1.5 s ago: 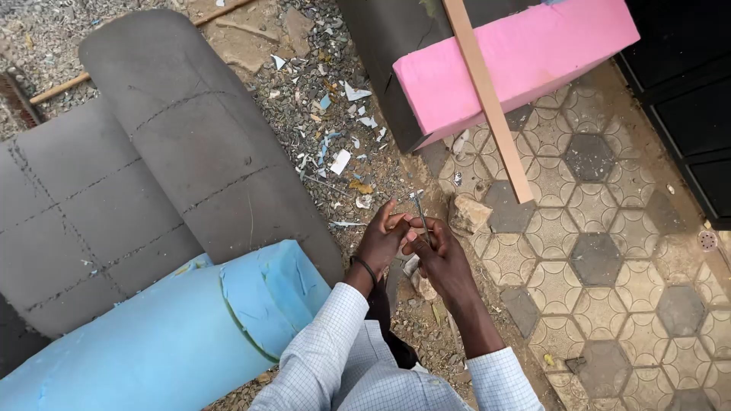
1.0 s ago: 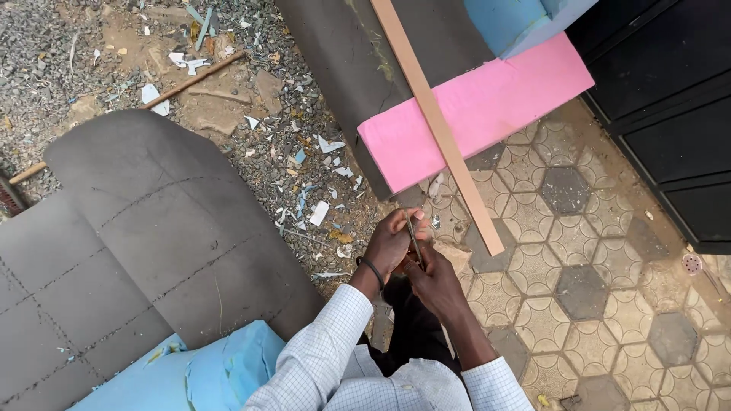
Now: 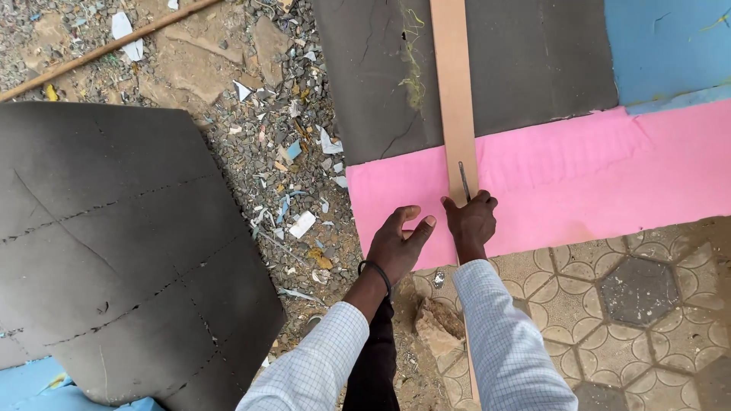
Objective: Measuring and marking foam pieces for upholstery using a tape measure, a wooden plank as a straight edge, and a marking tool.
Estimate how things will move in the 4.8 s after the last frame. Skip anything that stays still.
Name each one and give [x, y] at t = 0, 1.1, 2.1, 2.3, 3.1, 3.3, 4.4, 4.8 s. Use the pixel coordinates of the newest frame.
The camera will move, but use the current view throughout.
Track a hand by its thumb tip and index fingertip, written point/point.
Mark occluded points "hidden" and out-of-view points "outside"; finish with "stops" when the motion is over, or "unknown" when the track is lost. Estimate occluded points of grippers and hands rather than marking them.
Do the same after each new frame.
long wooden plank: [457, 114] [252, 358] outside outside outside outside outside outside
thin metal hacksaw blade: [467, 192] [352, 390] outside outside outside outside outside outside
left hand: [432, 219]/[420, 211] [146, 329]/[192, 306] outside outside outside outside outside outside
right hand: [445, 202]/[477, 197] outside/[339, 355] outside outside outside outside outside outside

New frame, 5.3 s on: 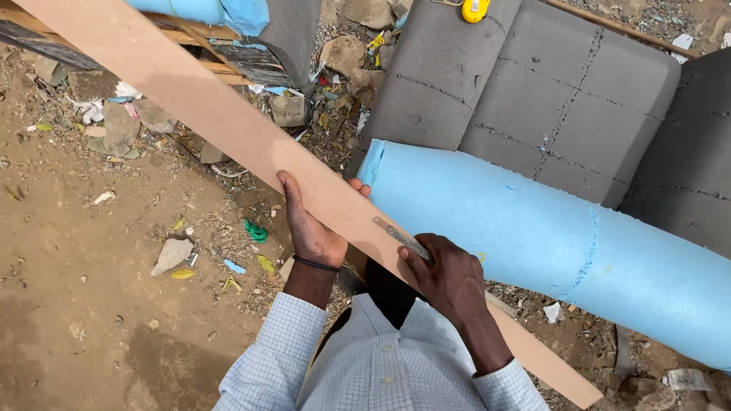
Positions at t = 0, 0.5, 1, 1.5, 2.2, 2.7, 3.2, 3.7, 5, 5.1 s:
long wooden plank: [314, 188] [276, 89] [315, 52] [377, 70] [384, 28] [420, 20] outside outside [492, 1] outside
thin metal hacksaw blade: [420, 250] [381, 151] [383, 132] [389, 115] [379, 80] [419, 73] [458, 37] [472, 31] [491, 26] [495, 26]
left hand: [281, 175]/[331, 174] [237, 65]/[295, 71] [286, 10]/[332, 35] [289, 176]/[289, 173] [313, 145]/[317, 152] [297, 111]/[305, 94] [350, 71]/[326, 55] [346, 62]/[343, 69] unknown
right hand: [404, 248]/[416, 244] [361, 144]/[373, 153] [348, 147]/[386, 132] [350, 118]/[392, 125] [341, 78]/[378, 97] [388, 68]/[418, 85] [429, 23]/[461, 38] [445, 14]/[473, 35] [470, 6]/[484, 40] [472, 6]/[487, 39]

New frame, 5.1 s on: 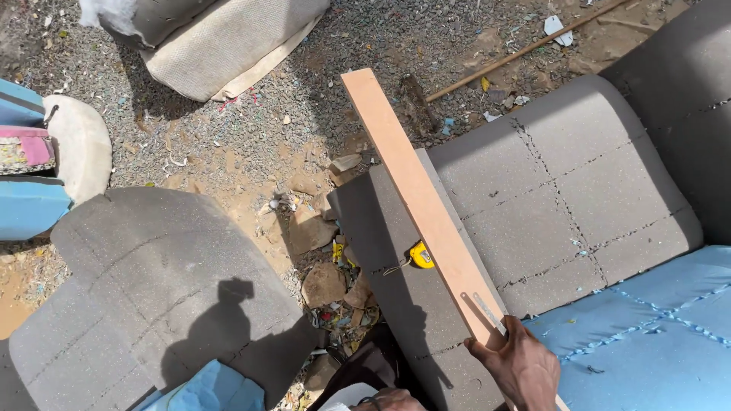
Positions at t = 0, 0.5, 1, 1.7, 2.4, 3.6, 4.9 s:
long wooden plank: [468, 291] [469, 310] [489, 272] [504, 263] [506, 271] [514, 276] [482, 245]
thin metal hacksaw blade: [501, 329] [494, 334] [513, 296] [524, 273] [518, 276] [531, 288] hidden
left hand: [424, 410]/[399, 407] outside outside outside [403, 323]/[393, 324] [401, 337]/[416, 296] [450, 222]/[476, 203]
right hand: [466, 338]/[503, 338] [459, 345]/[493, 333] [477, 306]/[507, 288] [502, 271]/[515, 255] [478, 274]/[511, 261] [490, 283]/[527, 267] unknown

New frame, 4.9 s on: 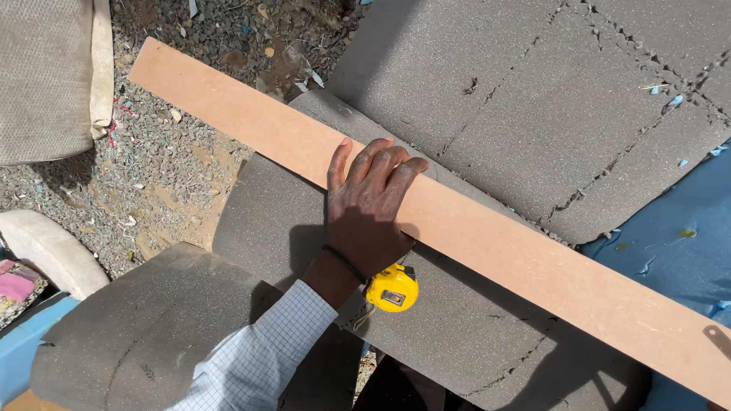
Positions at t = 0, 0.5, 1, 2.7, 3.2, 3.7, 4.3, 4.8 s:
long wooden plank: [474, 237] [454, 226] [474, 97] [387, 133] [459, 14] outside [649, 65] [635, 47]
thin metal hacksaw blade: hidden hidden [569, 136] [579, 244] [628, 181] [686, 90] [693, 99] [520, 226]
left hand: [398, 216]/[424, 162] [383, 208]/[402, 146] unknown

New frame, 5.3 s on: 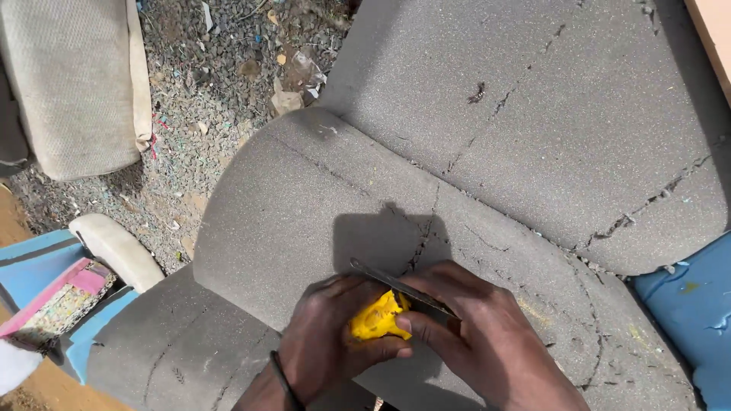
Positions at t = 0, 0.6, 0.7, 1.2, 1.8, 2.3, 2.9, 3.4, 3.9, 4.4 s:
thin metal hacksaw blade: [440, 307] [541, 143] [516, 142] [508, 178] [481, 162] [492, 182] [497, 201] [504, 214] [530, 231] [560, 241]
yellow tape measure: [379, 317] [451, 142] [429, 138] [304, 82] [302, 72] [302, 88] [283, 107] [278, 105] [278, 107] [280, 101]
left hand: [416, 347]/[389, 307] [454, 150]/[475, 125] [435, 144]/[457, 121] [310, 85]/[327, 69] [317, 91]/[310, 72] [317, 103]/[320, 96] [309, 110]/[312, 103] [308, 107]/[319, 107] [301, 107]/[313, 109] [309, 104]/[315, 108]
right hand: [401, 319]/[397, 281] [466, 160]/[490, 154] [454, 160]/[476, 152] [463, 195]/[476, 194] [443, 174]/[455, 178] [462, 183]/[454, 173] [473, 201]/[468, 189] [479, 211]/[473, 200] [510, 228]/[499, 213] [541, 242]/[529, 231]

